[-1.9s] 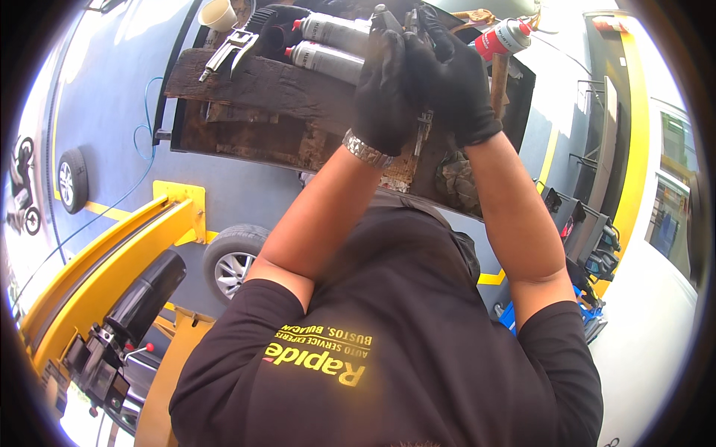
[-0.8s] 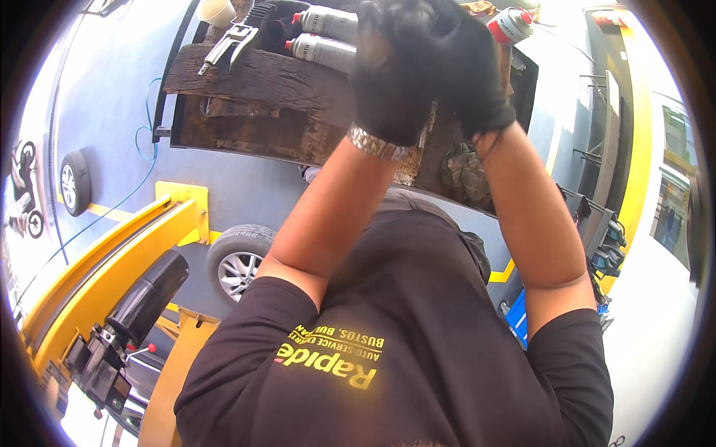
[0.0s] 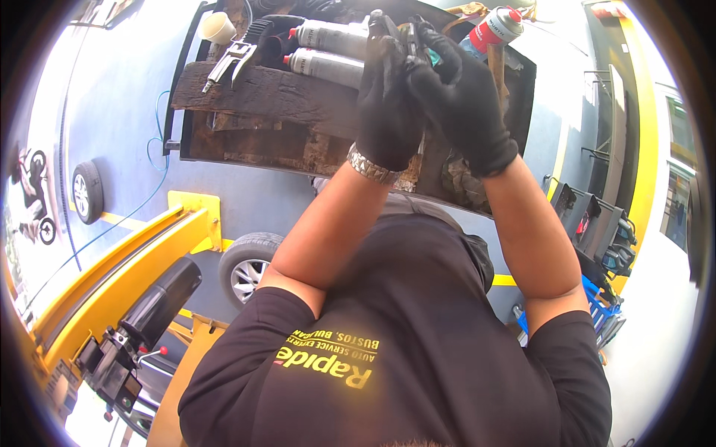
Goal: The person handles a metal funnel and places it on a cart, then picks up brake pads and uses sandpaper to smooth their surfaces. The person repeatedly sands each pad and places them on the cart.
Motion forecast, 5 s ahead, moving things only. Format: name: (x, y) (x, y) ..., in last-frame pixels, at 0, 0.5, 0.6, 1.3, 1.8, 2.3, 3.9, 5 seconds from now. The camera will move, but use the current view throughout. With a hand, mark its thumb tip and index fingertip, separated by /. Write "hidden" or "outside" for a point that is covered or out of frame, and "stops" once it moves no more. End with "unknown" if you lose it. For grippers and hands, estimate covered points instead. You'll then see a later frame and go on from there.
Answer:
grey brake pad: (385, 34) (412, 44) (395, 32) (406, 55) (413, 52) (370, 63) (375, 144) (362, 150)
grey brake pad with wear clip: (412, 42) (438, 46) (425, 49) hidden hidden (411, 150) hidden hidden
sandpaper sheet: hidden hidden hidden (425, 81) (429, 80) (382, 57) (421, 113) (393, 156)
left hand: (424, 81)/(405, 48) (437, 87)/(420, 47) (437, 83)/(424, 45) (443, 89)/(423, 48) (442, 83)/(429, 49) (353, 35)/(374, 28) (354, 108)/(366, 103) (359, 159)/(354, 124)
right hand: (401, 83)/(411, 46) (421, 68)/(427, 40) (420, 66)/(427, 39) (402, 38)/(422, 14) (417, 48)/(424, 32) (418, 140)/(411, 111) (426, 119)/(423, 94) (392, 166)/(380, 143)

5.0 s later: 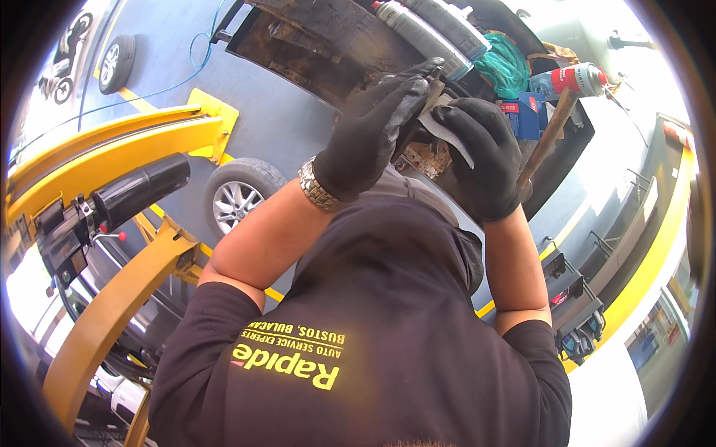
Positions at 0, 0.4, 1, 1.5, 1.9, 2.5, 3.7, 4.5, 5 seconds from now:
grey brake pad: (423, 103) (407, 95) (394, 97) (415, 84) (423, 82) (425, 80) (363, 38) stops
grey brake pad with wear clip: hidden hidden hidden hidden hidden hidden (445, 97) (457, 110) (454, 95)
sandpaper sheet: (443, 129) (423, 130) (449, 131) (420, 139) (420, 144) (427, 143) (485, 181) (469, 128) (446, 142)
left hand: (411, 114)/(424, 80) (405, 111)/(403, 66) (400, 92)/(399, 57) (417, 100)/(421, 52) (419, 70)/(437, 54) (419, 94)/(424, 57) (448, 82)/(460, 81) (456, 122)/(465, 87) (443, 109)/(453, 74)
right hand: (436, 138)/(439, 110) (425, 132)/(422, 106) (445, 132)/(445, 113) (415, 150)/(416, 121) (423, 150)/(418, 123) (435, 151)/(431, 121) (483, 181)/(495, 164) (474, 133)/(477, 111) (453, 152)/(452, 128)

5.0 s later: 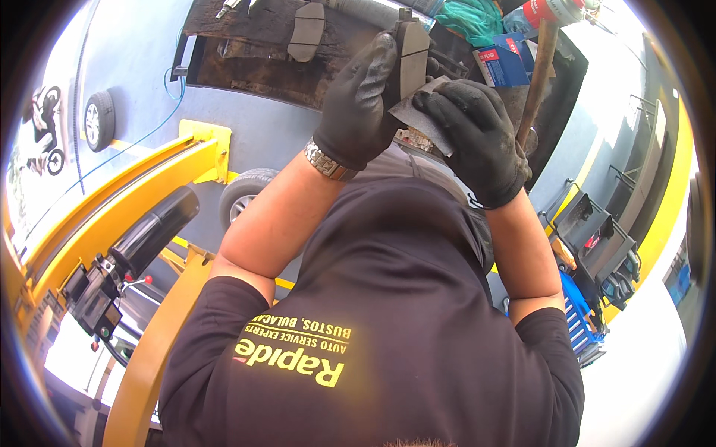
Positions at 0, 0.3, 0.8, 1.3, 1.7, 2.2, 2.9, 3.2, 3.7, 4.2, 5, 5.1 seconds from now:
grey brake pad with wear clip: (412, 61) (420, 63) (432, 70) (428, 72) hidden hidden (299, 32) stops
sandpaper sheet: (421, 115) (426, 120) (446, 115) (461, 98) (520, 162) (519, 200) (545, 192) (499, 104) (427, 109) (416, 98) (448, 44) (446, 37)
dark slotted brake pad: hidden hidden hidden hidden hidden hidden (587, 111) (443, 103) (447, 84) (451, 65) (433, 29) (433, 20)
dark slotted brake pad: hidden hidden hidden hidden hidden hidden hidden hidden hidden hidden (457, 50) (455, 33)
left hand: (408, 80)/(406, 39) (418, 84)/(417, 40) (429, 80)/(431, 35) (403, 47)/(415, 26) (344, 20)/outside (554, 49)/(549, 38) (599, 92)/(601, 87) (429, 57)/(468, 70) (402, 90)/(429, 94) (396, 91)/(424, 77) (450, 49)/(435, 10) (455, 41)/(443, 10)
right hand: (432, 123)/(422, 98) (438, 128)/(429, 100) (455, 123)/(444, 99) (471, 108)/(469, 84) (523, 162)/(528, 147) (521, 205)/(530, 198) (551, 199)/(557, 186) (493, 122)/(497, 96) (479, 192)/(471, 66) (548, 43)/(549, 37) (449, 59)/(457, 35) (449, 43)/(452, 22)

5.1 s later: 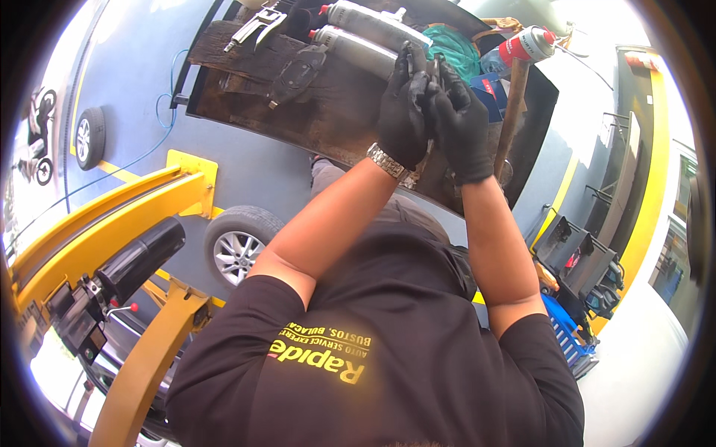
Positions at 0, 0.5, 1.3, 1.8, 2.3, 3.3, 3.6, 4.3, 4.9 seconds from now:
sandpaper sheet: (430, 85) hidden hidden hidden hidden (454, 85) hidden hidden hidden
dark slotted brake pad: (418, 69) (394, 64) (401, 62) (406, 61) (418, 62) (443, 64) hidden hidden hidden
dark slotted brake pad: (437, 80) (419, 83) (424, 84) (428, 85) hidden hidden hidden hidden hidden
left hand: (438, 89)/(428, 59) (399, 67)/(417, 49) (425, 64)/(448, 50) (406, 64)/(430, 52) (447, 93)/(431, 51) (439, 60)/(465, 52) (442, 73)/(463, 63) (461, 69)/(470, 46) (458, 87)/(451, 51)
right hand: (432, 90)/(435, 69) (412, 94)/(416, 74) (443, 45)/(441, 52) (425, 101)/(432, 70) (452, 93)/(451, 66) (459, 25)/(464, 37) (454, 49)/(460, 42) (455, 36)/(468, 31) (434, 33)/(451, 19)

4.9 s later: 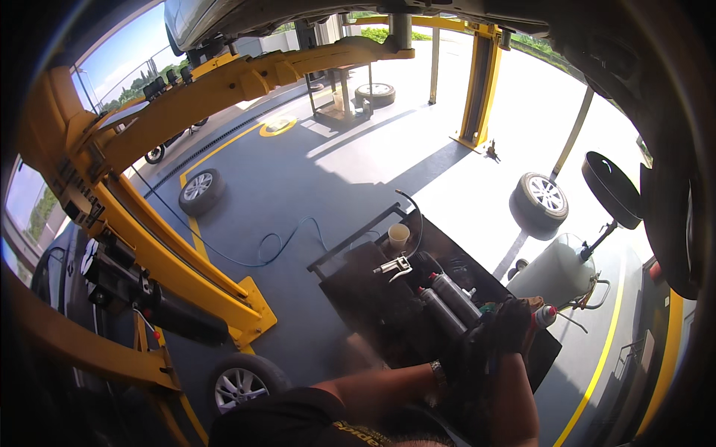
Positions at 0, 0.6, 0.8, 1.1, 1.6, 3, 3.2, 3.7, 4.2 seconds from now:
left hand: (492, 347)/(497, 325) (484, 330)/(501, 331) (479, 328)/(500, 325) (473, 329)/(491, 323) (472, 339)/(479, 327) (470, 333)/(483, 327) (478, 347)/(485, 337) (483, 354)/(490, 332) (487, 346)/(493, 333)
right hand: (492, 312)/(505, 303) (490, 328)/(497, 326) (488, 328)/(495, 322) (474, 346)/(487, 327) (470, 345)/(483, 330) (468, 342)/(475, 333) (482, 333)/(488, 323) (498, 351)/(499, 337) (481, 355)/(495, 335)

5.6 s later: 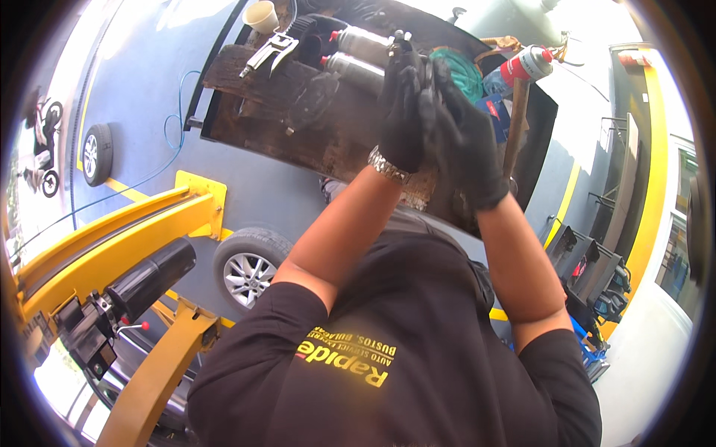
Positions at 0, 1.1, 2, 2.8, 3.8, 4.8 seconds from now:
sandpaper sheet: hidden hidden hidden (467, 159) (444, 131) (441, 113)
dark slotted brake pad: (409, 65) (419, 76) (443, 96) (463, 127) (438, 112) (424, 116)
dark slotted brake pad: (432, 85) (451, 63) (474, 107) (498, 100) (466, 155) (457, 139)
left hand: (437, 89)/(420, 64) (460, 99)/(441, 70) (463, 116)/(463, 97) (462, 152)/(461, 117) (440, 138)/(446, 115) (433, 123)/(450, 112)
right hand: (422, 108)/(427, 78) (437, 73)/(441, 65) (459, 112)/(445, 108) (487, 102)/(501, 85) (490, 153)/(467, 138) (444, 155)/(457, 112)

